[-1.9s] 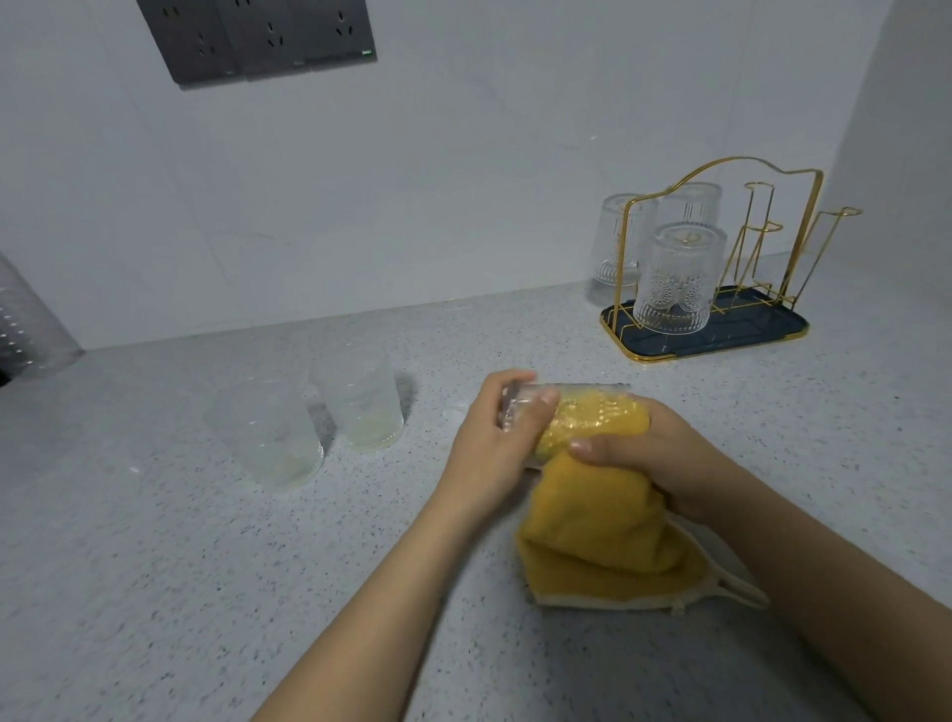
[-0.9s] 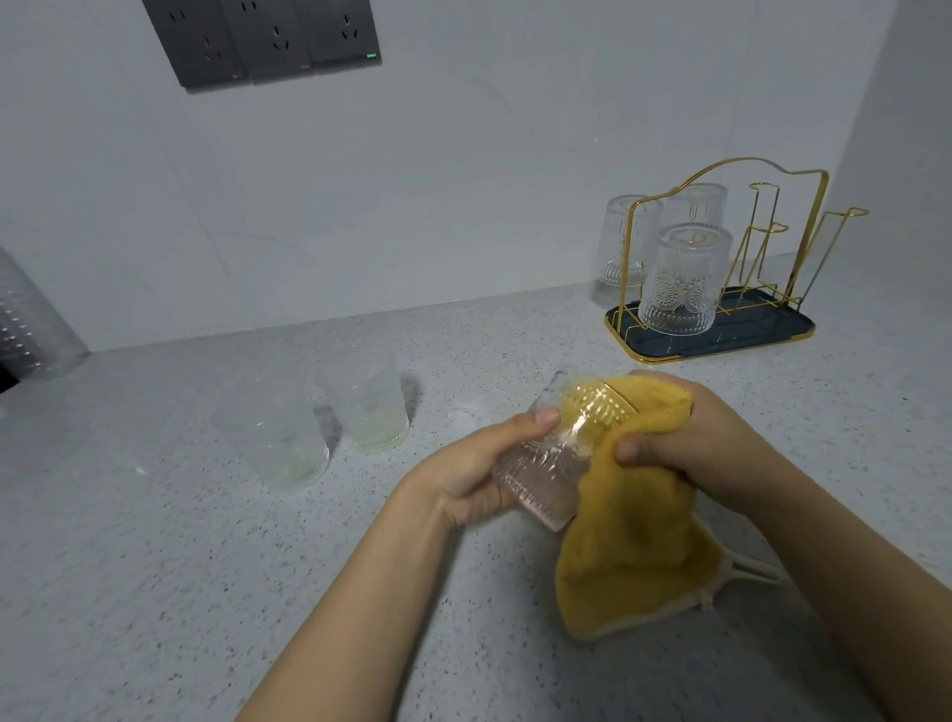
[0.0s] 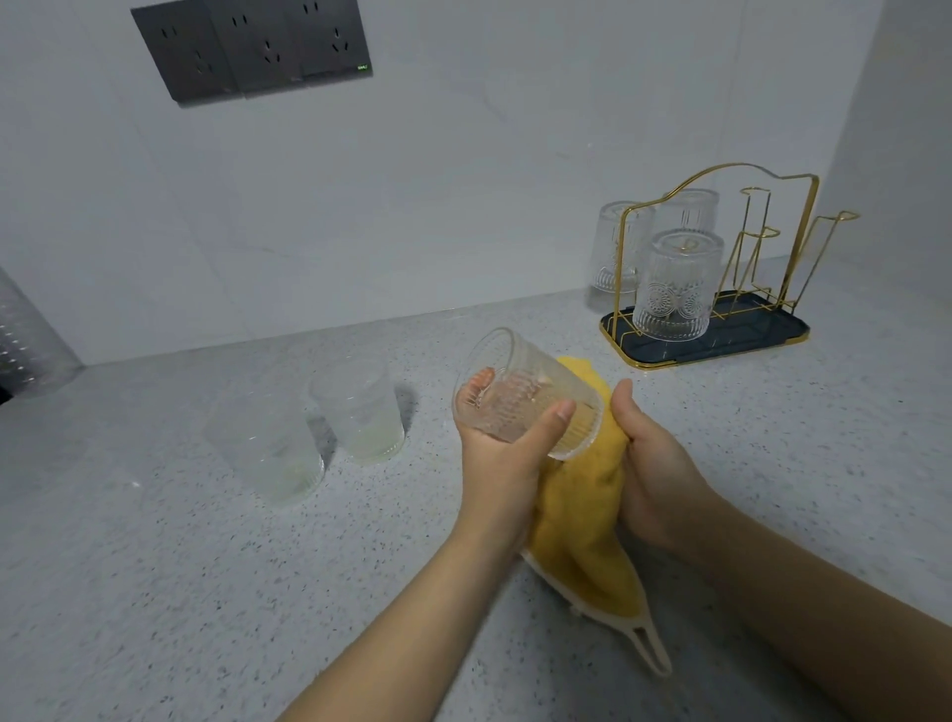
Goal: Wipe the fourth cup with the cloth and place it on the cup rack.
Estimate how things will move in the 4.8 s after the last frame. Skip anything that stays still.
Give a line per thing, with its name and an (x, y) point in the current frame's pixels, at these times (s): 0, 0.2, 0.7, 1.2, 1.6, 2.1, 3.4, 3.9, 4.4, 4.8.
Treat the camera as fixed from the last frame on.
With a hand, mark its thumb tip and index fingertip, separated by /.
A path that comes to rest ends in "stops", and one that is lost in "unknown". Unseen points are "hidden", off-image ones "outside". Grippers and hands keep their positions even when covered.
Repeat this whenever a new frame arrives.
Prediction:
yellow cloth: (583, 506) (569, 498) (597, 483) (631, 472) (659, 477) (649, 471) (677, 467) (671, 464) (666, 447) (720, 446)
clear embossed glass cup: (530, 395) (504, 391) (531, 400) (567, 447) (594, 463) (584, 426) (614, 424) (607, 418) (592, 419) (602, 356)
left hand: (578, 411)/(513, 379) (549, 395)/(484, 373) (577, 411)/(512, 383) (602, 450)/(566, 409) (593, 416)/(632, 444) (564, 403)/(597, 417) (659, 484)/(583, 395) (639, 440)/(582, 403) (559, 404)/(613, 433) (583, 346)/(592, 358)
right hand: (613, 381)/(541, 401) (599, 388)/(533, 401) (643, 365)/(560, 397) (650, 362)/(596, 378) (665, 336)/(643, 412) (644, 349)/(639, 400) (676, 326)/(675, 383) (673, 327)/(666, 375) (635, 349)/(642, 374) (712, 311)/(710, 358)

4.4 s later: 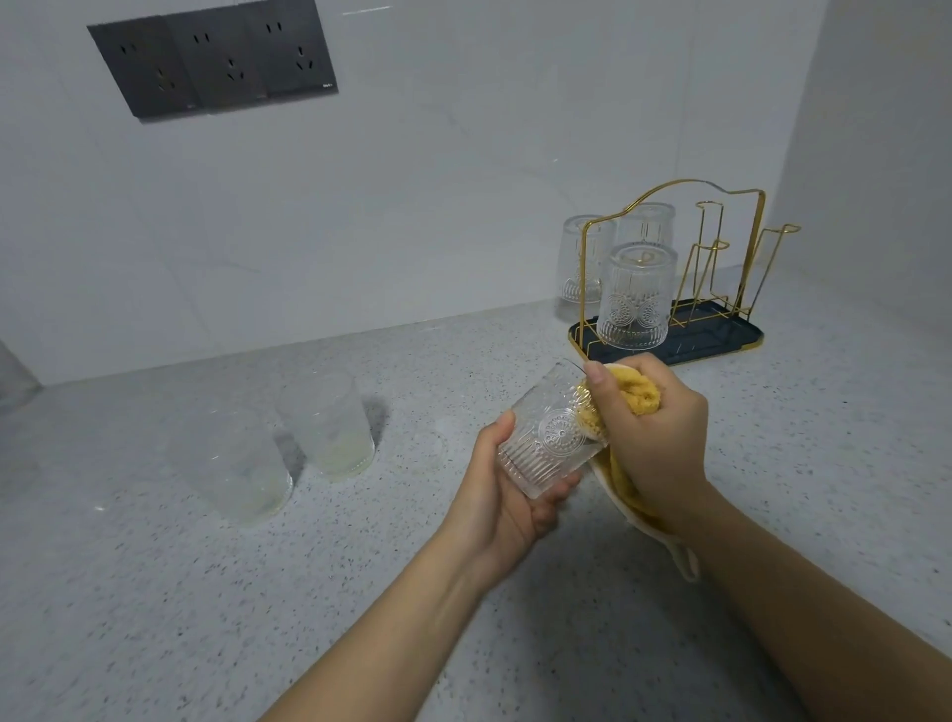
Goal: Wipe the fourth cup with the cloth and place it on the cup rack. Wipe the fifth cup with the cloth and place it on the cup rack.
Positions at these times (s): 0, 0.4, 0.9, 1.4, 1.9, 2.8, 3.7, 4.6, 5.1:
yellow cloth: (622, 454) (673, 451) (780, 407) (781, 412) (786, 405) (771, 427) (488, 498) (505, 455) (498, 391)
clear embossed glass cup: (553, 429) (561, 367) (736, 196) (723, 243) (710, 282) stops
left hand: (520, 415)/(575, 441) (542, 358)/(552, 369) (758, 176)/(682, 147) (767, 208)/(705, 178) (757, 250)/(688, 245) (721, 244)/(683, 212) (379, 412)/(355, 380) (460, 354)/(440, 354) (420, 327)/(414, 317)
right hand: (589, 360)/(599, 383) (661, 322)/(662, 367) (806, 291)/(774, 330) (799, 305)/(782, 347) (802, 300)/(786, 345) (784, 307)/(764, 346) (462, 393)/(445, 396) (493, 345)/(483, 362) (498, 304)/(513, 321)

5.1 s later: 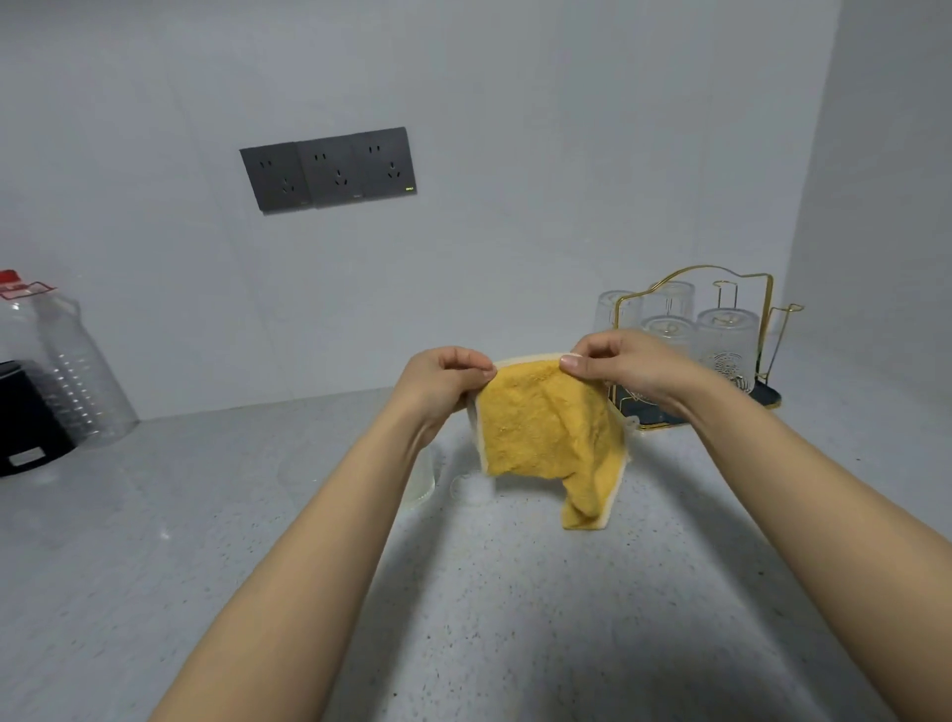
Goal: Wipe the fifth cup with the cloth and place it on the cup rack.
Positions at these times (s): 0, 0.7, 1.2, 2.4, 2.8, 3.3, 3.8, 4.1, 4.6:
yellow cloth: (553, 432) (611, 457) (569, 464) (508, 482) (498, 479) (498, 473) (500, 461) (530, 506) (523, 425)
clear embossed glass cup: (418, 476) (418, 476) (418, 476) (436, 448) (445, 448) (440, 445) (441, 450) (466, 452) (456, 452)
left hand: (489, 378)/(488, 370) (534, 374)/(533, 366) (521, 360)/(522, 369) (465, 432)/(403, 381) (473, 418)/(481, 431) (470, 414)/(483, 426) (469, 418)/(487, 427) (484, 416)/(503, 430) (491, 422)/(492, 430)
right hand: (555, 363)/(567, 376) (538, 349)/(547, 369) (547, 380)/(516, 397) (517, 412)/(493, 438) (490, 452)/(492, 482) (480, 440)/(459, 431) (486, 449)/(491, 409) (526, 420)/(501, 434) (515, 425)/(489, 424)

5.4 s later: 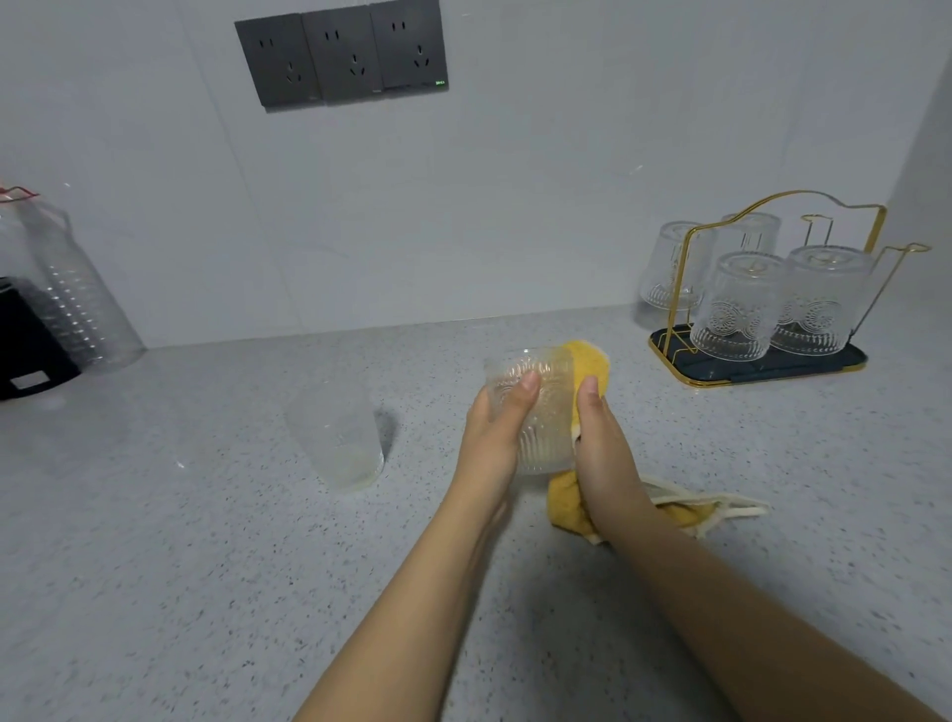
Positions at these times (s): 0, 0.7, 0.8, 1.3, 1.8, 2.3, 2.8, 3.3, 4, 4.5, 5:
yellow cloth: (580, 447) (577, 431) (564, 414) (575, 427) (584, 439) (590, 446) (586, 482) (578, 433) (592, 444) (571, 471) (561, 468)
clear embossed glass cup: (533, 412) (533, 395) (521, 395) (535, 393) (544, 399) (551, 399) (556, 391) (538, 381) (557, 387) (527, 414) (551, 435)
left hand: (549, 372)/(546, 372) (522, 368)/(525, 367) (522, 367)/(528, 371) (518, 368)/(512, 362) (563, 375)/(536, 363) (579, 384)/(548, 364) (567, 393)/(548, 375) (571, 392)/(537, 370) (567, 395)/(545, 375) (492, 361)/(505, 392) (521, 362)/(557, 429)
right hand: (586, 373)/(550, 369) (582, 374)/(559, 359) (565, 382)/(557, 353) (586, 374)/(572, 357) (604, 363)/(572, 354) (612, 360)/(579, 355) (611, 362)/(571, 368) (589, 367)/(567, 351) (623, 355)/(625, 336) (568, 381)/(536, 392) (517, 478)/(509, 469)

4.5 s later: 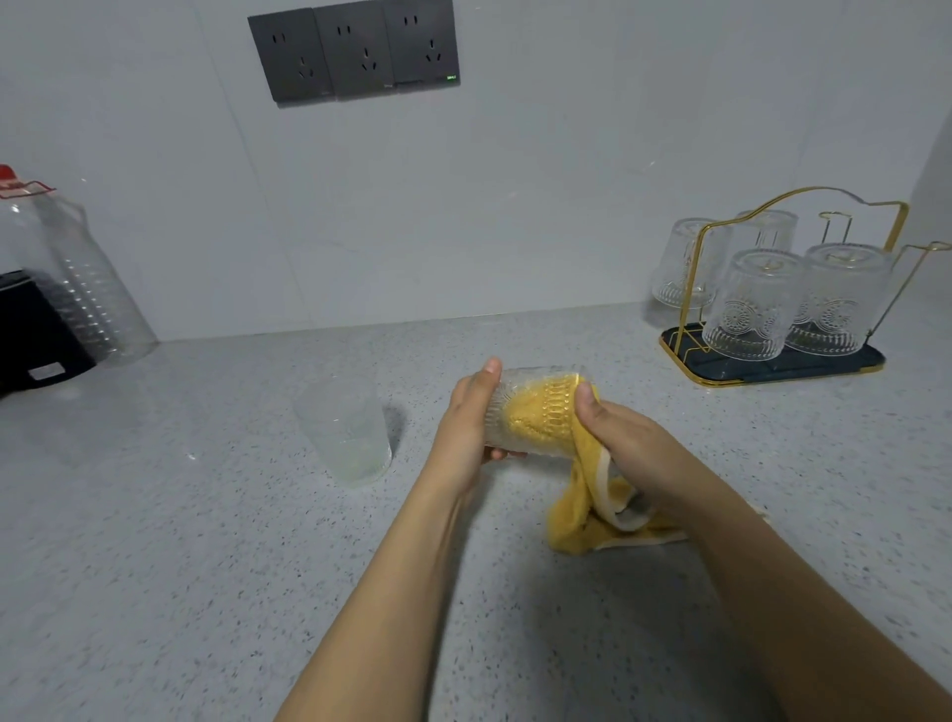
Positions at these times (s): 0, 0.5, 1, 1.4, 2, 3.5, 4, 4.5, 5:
yellow cloth: (580, 469) (570, 466) (607, 560) (630, 512) (626, 522) (627, 545) (623, 566) (626, 536) (643, 522)
clear embossed glass cup: (535, 411) (560, 432) (559, 449) (568, 417) (561, 423) (563, 437) (558, 451) (560, 428) (579, 422)
left hand: (501, 358)/(514, 389) (530, 358)/(565, 427) (543, 382)/(551, 430) (541, 370)/(557, 367) (541, 374)/(547, 373) (536, 365)/(561, 407) (543, 393)/(548, 423) (531, 372)/(544, 377) (559, 372)/(561, 361)
right hand: (578, 378)/(545, 389) (525, 475)/(517, 466) (511, 510)/(501, 474) (557, 417)/(542, 401) (545, 446)/(529, 402) (528, 471)/(519, 446) (512, 492)/(497, 458) (543, 432)/(528, 413) (576, 403)/(565, 409)

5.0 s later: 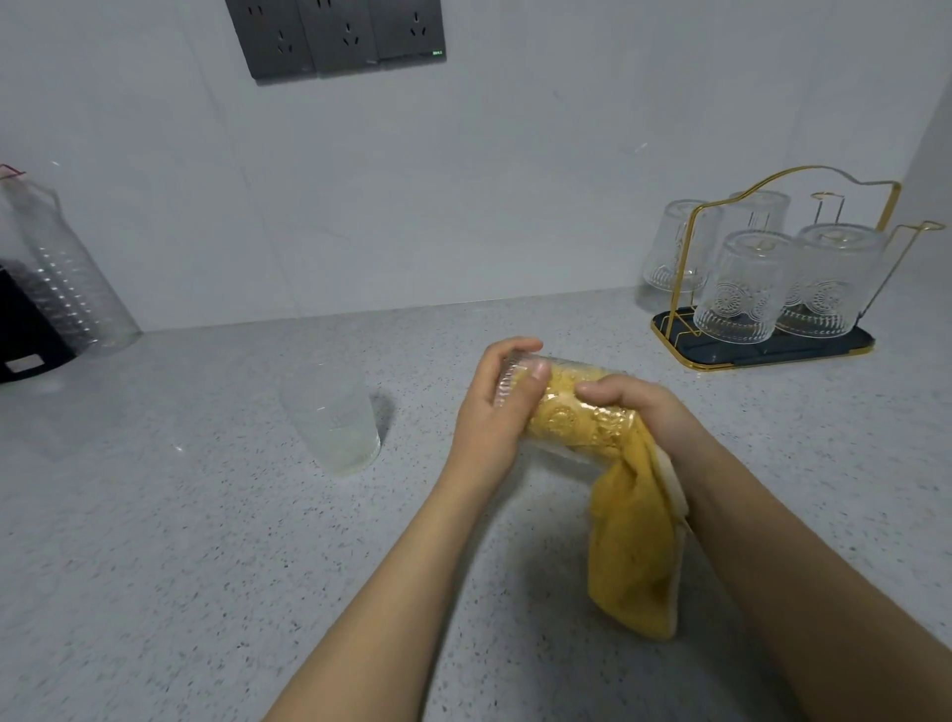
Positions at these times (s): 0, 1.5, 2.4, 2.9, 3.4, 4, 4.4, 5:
yellow cloth: (632, 506) (628, 542) (610, 446) (580, 473) (583, 466) (616, 453) (602, 458) (613, 483)
clear embossed glass cup: (568, 406) (557, 424) (518, 399) (538, 390) (534, 400) (553, 403) (560, 428) (579, 423)
left hand: (547, 357)/(550, 345) (532, 370)/(550, 406) (529, 360)/(535, 355) (541, 363)/(543, 359) (544, 365)/(543, 370) (567, 371)/(553, 368) (589, 401)/(559, 384) (584, 382)/(580, 387)
right hand: (565, 388)/(554, 394) (519, 463)/(522, 451) (629, 324)/(596, 359) (624, 349)/(537, 365) (628, 350)/(545, 372) (665, 316)/(614, 349) (641, 318)/(573, 350) (649, 318)/(652, 390)

